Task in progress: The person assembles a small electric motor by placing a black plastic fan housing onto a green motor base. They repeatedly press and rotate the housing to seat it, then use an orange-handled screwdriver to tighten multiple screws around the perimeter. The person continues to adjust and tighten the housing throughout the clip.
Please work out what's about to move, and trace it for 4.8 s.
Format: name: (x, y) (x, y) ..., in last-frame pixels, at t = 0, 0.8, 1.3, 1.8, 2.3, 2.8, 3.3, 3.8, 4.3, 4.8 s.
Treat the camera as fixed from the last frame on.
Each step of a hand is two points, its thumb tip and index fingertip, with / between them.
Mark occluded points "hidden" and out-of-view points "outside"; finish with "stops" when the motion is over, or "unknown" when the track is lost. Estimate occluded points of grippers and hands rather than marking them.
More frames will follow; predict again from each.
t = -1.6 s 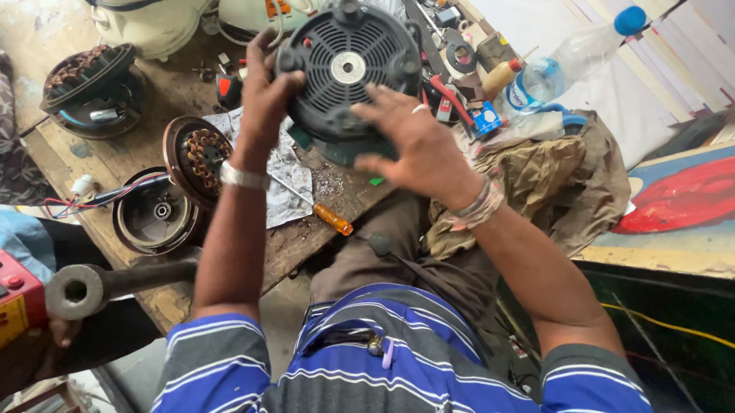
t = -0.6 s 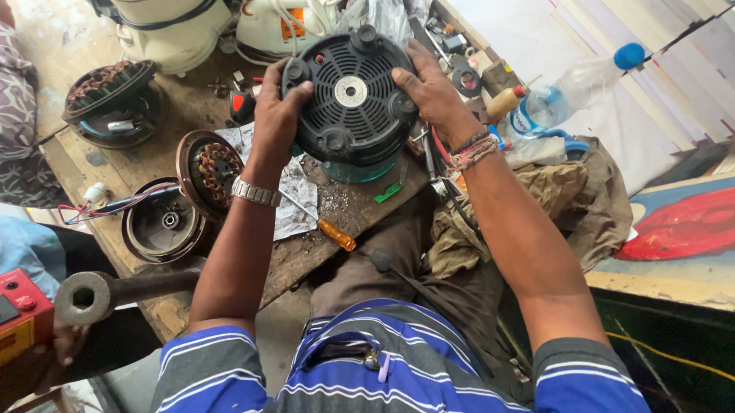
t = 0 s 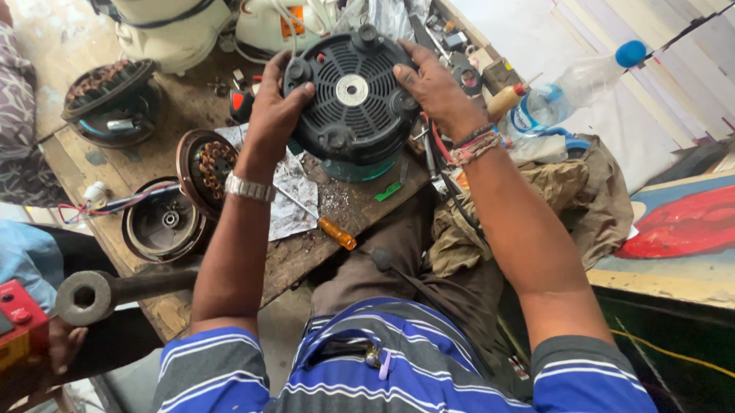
left hand: (309, 86)/(293, 51) (315, 88)/(317, 59) (300, 85)/(298, 55) (293, 79)/(285, 51) (299, 82)/(289, 55) (315, 96)/(296, 63) (319, 101)/(300, 55) (331, 160)/(331, 113) (341, 164)/(322, 102) (322, 156)/(297, 129)
right hand: (394, 69)/(393, 44) (377, 173)/(355, 111) (396, 128)/(410, 63) (401, 118)/(419, 63) (402, 123)/(416, 68) (394, 149)/(414, 75) (382, 186)/(375, 102) (360, 168)/(363, 108) (351, 165)/(366, 107) (354, 160)/(356, 119)

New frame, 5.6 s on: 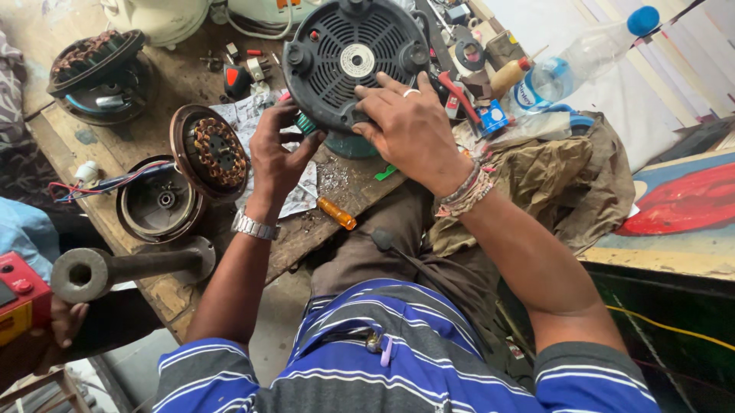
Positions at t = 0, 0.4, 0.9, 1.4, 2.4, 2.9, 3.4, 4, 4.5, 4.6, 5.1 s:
green motor base with black vented housing: (356, 68) (354, 66) (350, 63) (330, 59) stops
left hand: (324, 131)/(299, 100) (316, 136)/(299, 72) (301, 84)/(276, 40) (275, 46)/(277, 24) (275, 45)/(278, 20) (276, 46)/(277, 23) (280, 45)/(269, 24) (305, 13)/(313, 6) outside outside outside/(310, 4)
right hand: (355, 130)/(359, 106) (361, 148)/(356, 100) (369, 148)/(364, 97) (417, 67)/(427, 13) (394, 97)/(394, 34) (401, 96)/(393, 33) (386, 118)/(393, 42) (389, 125)/(413, 83) (385, 110)/(408, 73) (386, 109)/(407, 70) (386, 116)/(405, 82)

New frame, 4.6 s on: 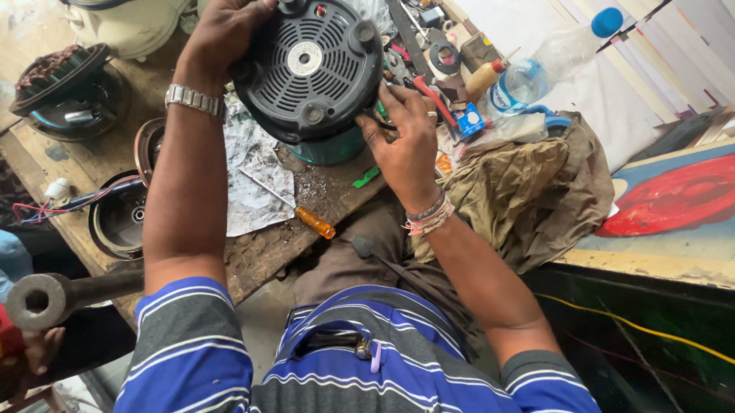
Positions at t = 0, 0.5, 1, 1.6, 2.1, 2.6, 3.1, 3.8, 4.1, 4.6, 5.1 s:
green motor base with black vented housing: (305, 68) (307, 73) (309, 70) (309, 73) (313, 76) (309, 80) (320, 82) (337, 77) (342, 81) (349, 85) (347, 85)
left hand: (269, 2)/(280, 9) (274, 7)/(281, 15) (276, 8)/(286, 9) outside/(261, 7) (263, 26)/(275, 17) (262, 40)/(275, 8) (265, 91)/(213, 69) (339, 171)/(294, 141) (342, 175)/(312, 146) (296, 144)/(318, 98) (306, 149)/(312, 100)
right hand: (360, 121)/(379, 82) (362, 128)/(379, 93) (358, 128)/(377, 95) (348, 141)/(386, 71) (342, 154)/(354, 84) (329, 148)/(346, 80) (339, 58)/(355, 53) (394, 135)/(337, 74) (359, 160)/(343, 82) (363, 155)/(354, 86) (358, 155)/(352, 90)

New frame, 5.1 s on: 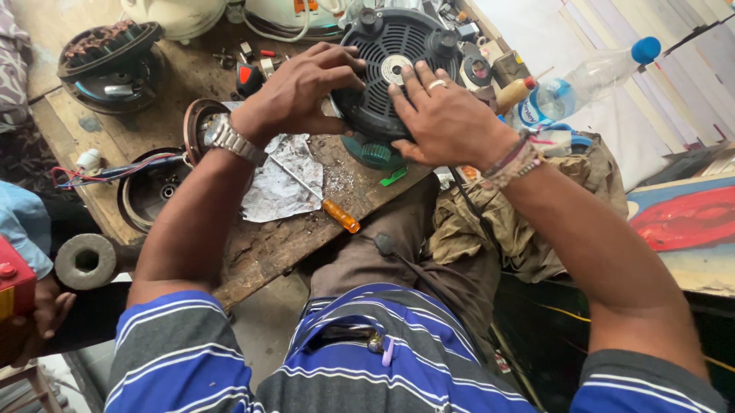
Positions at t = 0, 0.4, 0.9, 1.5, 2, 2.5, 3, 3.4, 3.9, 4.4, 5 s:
green motor base with black vented housing: (395, 78) (380, 67) stops
orange-handled screwdriver: (322, 202) (322, 202) (322, 202) (322, 202) (322, 202) (322, 202) (322, 202) (319, 202) (388, 195) (549, 56) (520, 33)
left hand: (347, 135)/(360, 89) (374, 137)/(368, 87) (358, 131)/(372, 93) (353, 138)/(375, 85) (367, 137)/(382, 96) (380, 143)/(376, 99) (387, 141)/(380, 89) (401, 139)/(400, 77) (403, 144)/(407, 80) stops
right hand: (395, 147)/(397, 84) (426, 106)/(388, 71) (424, 137)/(400, 72) (423, 129)/(398, 71) (424, 138)/(399, 74) (433, 122)/(402, 72) (431, 106)/(451, 54) (335, 230)/(335, 201) (399, 215)/(410, 191) (576, 89)/(699, 5) (522, 31)/outside

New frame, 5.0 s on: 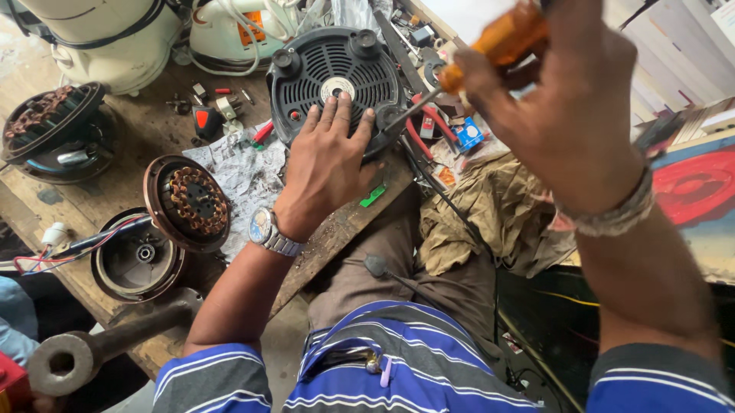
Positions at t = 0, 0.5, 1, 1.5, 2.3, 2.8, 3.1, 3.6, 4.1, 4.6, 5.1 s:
orange-handled screwdriver: (454, 78) (417, 55) (414, 60) (408, 66) (410, 57) (473, 82) (529, 144) (468, 167) (438, 161) (401, 149) (416, 147)
left hand: (377, 169)/(366, 108) (375, 166)/(366, 106) (376, 165)/(366, 107) (376, 164)/(365, 108) (376, 165)/(367, 108) (372, 164)/(360, 107) (371, 160)/(359, 108) (366, 160)/(360, 108) (366, 158)/(361, 107) (370, 163)/(360, 110) (371, 167)/(365, 114)
right hand: (461, 61)/(507, 6) (421, 61)/(436, 15) (432, 55)/(441, 19) (442, 50)/(448, 22) (446, 49)/(444, 35) (530, 76)/(544, 44) (558, 149)/(579, 141) (483, 173)/(501, 157) (411, 171)/(439, 128) (363, 159)/(402, 130) (382, 158)/(416, 103)

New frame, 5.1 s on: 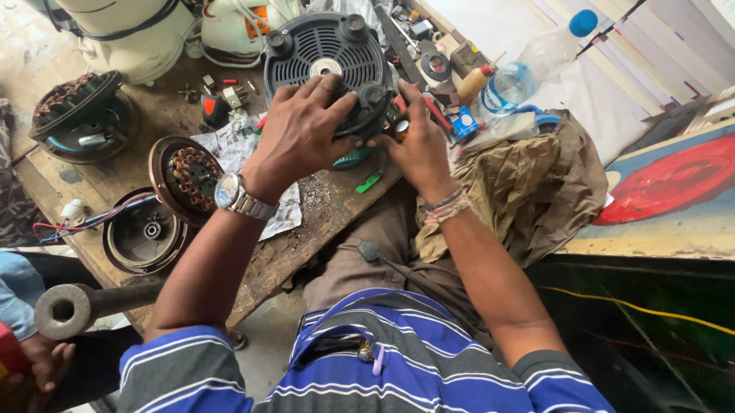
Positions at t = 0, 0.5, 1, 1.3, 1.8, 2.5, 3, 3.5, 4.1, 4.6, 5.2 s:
orange-handled screwdriver: (402, 126) (406, 142) hidden hidden hidden hidden hidden hidden hidden hidden hidden
left hand: (357, 145)/(352, 92) (349, 150)/(353, 93) (328, 148)/(278, 78) (310, 155)/(253, 79) (308, 155)/(281, 90) (307, 154)/(234, 77) (344, 170)/(314, 149) (346, 167)/(313, 150) (341, 168)/(322, 147) (313, 148)/(259, 114) (315, 147)/(280, 85)
right hand: (370, 139)/(404, 83) (404, 191)/(401, 189) (372, 155)/(390, 83) (353, 150)/(349, 70) (357, 151)/(354, 83) (349, 152)/(349, 79) (369, 111)/(355, 101) (370, 111)/(360, 101) (371, 98)/(360, 92) (374, 120)/(362, 100) (355, 147)/(344, 93)

